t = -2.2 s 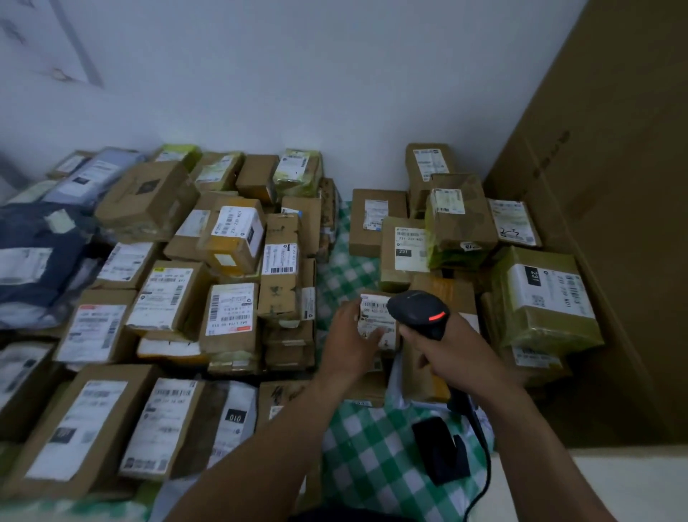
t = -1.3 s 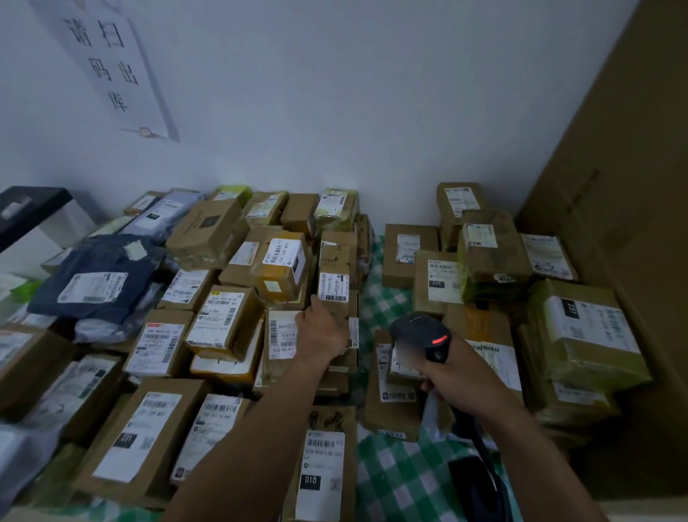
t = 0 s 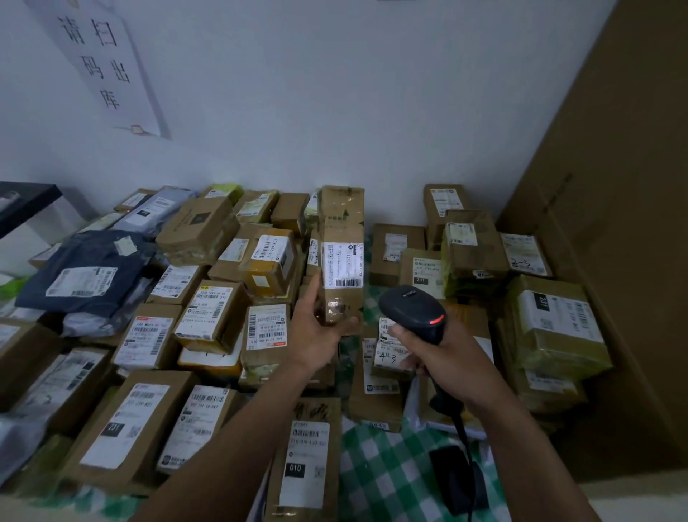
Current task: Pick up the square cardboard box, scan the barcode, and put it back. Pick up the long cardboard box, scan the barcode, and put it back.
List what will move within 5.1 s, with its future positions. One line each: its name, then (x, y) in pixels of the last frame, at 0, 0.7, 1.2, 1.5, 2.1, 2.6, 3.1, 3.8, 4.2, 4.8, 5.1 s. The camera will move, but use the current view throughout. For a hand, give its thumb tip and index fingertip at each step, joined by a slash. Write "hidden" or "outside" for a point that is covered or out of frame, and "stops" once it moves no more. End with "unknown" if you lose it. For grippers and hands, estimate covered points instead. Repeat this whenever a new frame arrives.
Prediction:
black handheld barcode scanner: (413, 310) (412, 313) (479, 302) (482, 302) (473, 295) (455, 300) (393, 327) (409, 330) (420, 327) (438, 310) (453, 315)
long narrow cardboard box: (343, 255) (346, 254) (407, 266) (414, 240) (423, 252) stops
flat oblong cardboard box: (326, 311) (326, 311) (326, 311) (326, 311) (326, 311) (326, 311) (321, 315) (352, 317) (351, 299) (375, 324) (384, 343)
left hand: (360, 322)/(331, 267) (366, 318)/(322, 265) (434, 312)/(408, 279) (436, 274)/(420, 253) (434, 279)/(425, 257) (402, 291)/(391, 279) (333, 359)/(329, 321) (362, 345)/(362, 343) (360, 335)/(351, 319) (326, 334)/(334, 321) (339, 348)/(341, 326)
right hand: (396, 327)/(398, 305) (394, 324)/(393, 305) (458, 309)/(461, 299) (462, 309)/(464, 303) (455, 300)/(461, 294) (437, 309)/(439, 301) (375, 334)/(379, 321) (392, 340)/(396, 323) (402, 335)/(407, 325) (417, 321)/(426, 307) (425, 331)/(442, 313)

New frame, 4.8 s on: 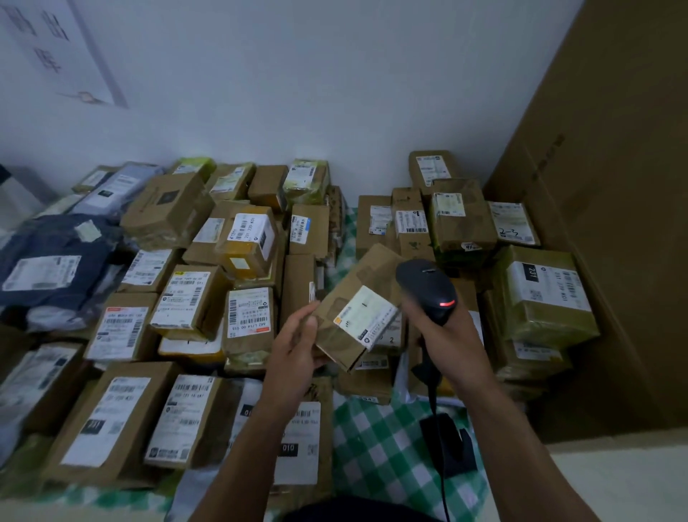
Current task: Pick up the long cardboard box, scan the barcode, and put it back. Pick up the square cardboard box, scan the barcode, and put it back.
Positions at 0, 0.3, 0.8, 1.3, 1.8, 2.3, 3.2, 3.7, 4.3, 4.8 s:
black handheld barcode scanner: (427, 288) (442, 293) (432, 295) (399, 311) (396, 309) (411, 240) (406, 225) (408, 226) (408, 227) (402, 229)
flat oblong cardboard box: (361, 307) (370, 325) (357, 311) (334, 273) (331, 274) (333, 217) (364, 202) (372, 201) (387, 211) (387, 211)
left hand: (310, 318)/(319, 303) (325, 333)/(326, 310) (327, 344)/(320, 320) (315, 306)/(302, 286) (312, 310)/(297, 288) (309, 237)/(300, 232) (351, 212)/(331, 206) (370, 214)/(355, 214) (370, 224)/(374, 218) (332, 237)/(307, 212)
right hand: (405, 300)/(414, 286) (414, 311)/(431, 290) (406, 308)/(423, 289) (381, 330)/(385, 307) (375, 328)/(384, 298) (395, 256)/(394, 237) (394, 231)/(402, 223) (396, 232)/(405, 223) (396, 233)/(406, 224) (390, 236)/(398, 226)

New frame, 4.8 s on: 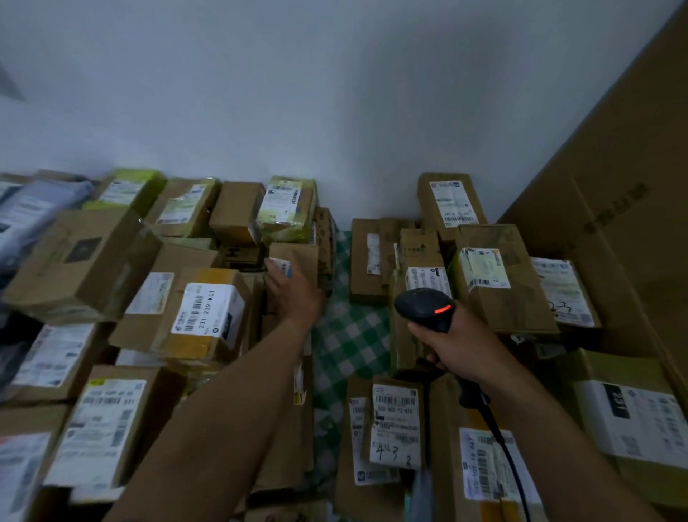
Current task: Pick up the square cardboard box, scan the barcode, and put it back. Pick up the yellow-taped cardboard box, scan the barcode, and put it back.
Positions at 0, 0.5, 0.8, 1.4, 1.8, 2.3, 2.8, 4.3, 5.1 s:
black handheld barcode scanner: (426, 308) (425, 306) (424, 307) (518, 418) (524, 519) outside outside (431, 313) (424, 315)
small cardboard box with blue-and-white label: (294, 266) (307, 272) (341, 272) (415, 459) (389, 481) (343, 457) (333, 434) (384, 238) (400, 238)
left hand: (323, 288)/(289, 253) (314, 289)/(284, 265) (336, 276)/(316, 250) (387, 479)/(358, 390) (344, 477)/(323, 426) (308, 459)/(282, 417) (293, 445)/(271, 399) (385, 257)/(364, 249) (319, 230)/(298, 213)
right hand: (410, 321)/(419, 299) (405, 323)/(421, 302) (407, 322)/(415, 304) (486, 450)/(495, 397) outside/(499, 497) outside/(423, 520) outside/(417, 502) (413, 325)/(431, 294) (401, 329)/(437, 291)

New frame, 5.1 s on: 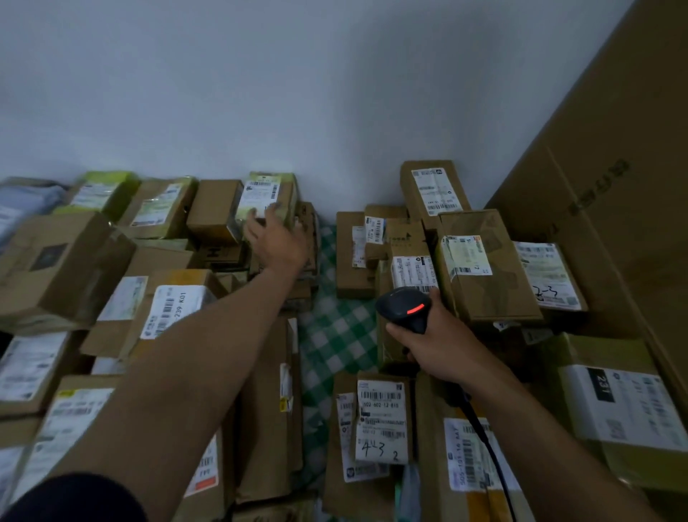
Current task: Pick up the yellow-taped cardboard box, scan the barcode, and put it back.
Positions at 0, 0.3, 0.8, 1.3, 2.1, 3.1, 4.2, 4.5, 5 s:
black handheld barcode scanner: (405, 308) (406, 309) (406, 308) (425, 302) (541, 448) (460, 499) outside outside outside
yellow-taped cardboard box: (267, 201) (268, 202) (282, 197) (302, 275) (369, 412) (312, 346) outside outside outside
left hand: (299, 225)/(276, 209) (272, 212)/(268, 207) (294, 223)/(261, 222) (329, 317)/(311, 308) outside/(313, 435) (343, 394)/(259, 336) outside outside outside/(362, 493)
right hand: (382, 324)/(419, 282) (382, 323)/(422, 284) (382, 320)/(422, 284) (405, 320)/(411, 303) (461, 510)/(468, 415) outside/(417, 513) outside outside outside

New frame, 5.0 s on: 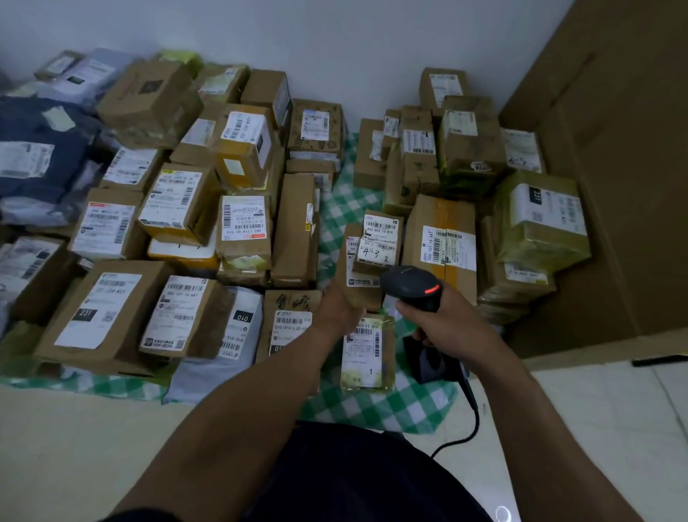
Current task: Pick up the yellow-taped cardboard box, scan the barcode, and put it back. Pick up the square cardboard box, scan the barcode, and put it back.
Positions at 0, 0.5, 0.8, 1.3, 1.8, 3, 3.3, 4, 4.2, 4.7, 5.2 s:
black handheld barcode scanner: (412, 287) (384, 289) (357, 288) (361, 301) (352, 292) (413, 260) (413, 263) (428, 263) (416, 271) (396, 284) (316, 230)
cardboard box with 010 label and black handwriting: (289, 332) (289, 332) (296, 338) (304, 352) (281, 327) (340, 241) (338, 242) (350, 290) (357, 332) (374, 324) (366, 328)
left hand: (360, 304)/(359, 284) (318, 316)/(311, 299) (309, 348)/(275, 314) (320, 363)/(273, 333) (303, 340)/(240, 309) (355, 273)/(294, 221) (352, 277)/(295, 223) (339, 324)/(306, 262) (347, 357)/(326, 296) (368, 341)/(346, 293) (258, 258)/(240, 244)
right hand: (397, 301)/(402, 277) (371, 304)/(374, 278) (346, 304)/(349, 276) (352, 317)/(354, 292) (339, 307)/(344, 278) (397, 276)/(392, 269) (396, 279)/(391, 268) (410, 276)/(407, 272) (398, 284)/(396, 276) (379, 296)/(378, 282) (299, 245)/(299, 232)

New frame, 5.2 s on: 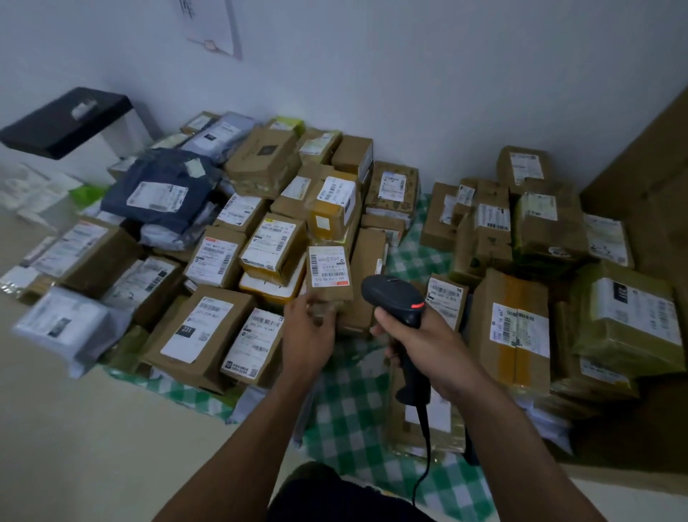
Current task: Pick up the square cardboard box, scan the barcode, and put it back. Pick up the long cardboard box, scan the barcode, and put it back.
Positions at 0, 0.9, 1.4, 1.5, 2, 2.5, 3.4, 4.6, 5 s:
black handheld barcode scanner: (393, 298) (377, 274) (367, 280) (373, 277) (373, 228) (375, 227) (464, 188) (493, 219) (488, 222)
small cardboard box with red-marked label: (329, 272) (351, 288) (355, 288) (354, 285) (337, 231) (346, 212) (409, 170) (487, 157) (485, 153)
left hand: (332, 308)/(318, 292) (338, 297)/(332, 273) (335, 297)/(342, 280) (338, 295)/(343, 275) (324, 244)/(318, 210) (332, 210)/(339, 179) (406, 180)/(396, 161) (483, 169)/(477, 176) (411, 198)/(404, 185)
right hand: (377, 310)/(377, 296) (360, 279)/(357, 282) (348, 282)/(352, 279) (355, 279)/(358, 277) (351, 235)/(367, 217) (350, 237)/(368, 210) (441, 204)/(452, 184) (477, 222)/(494, 221) (471, 223)/(496, 224)

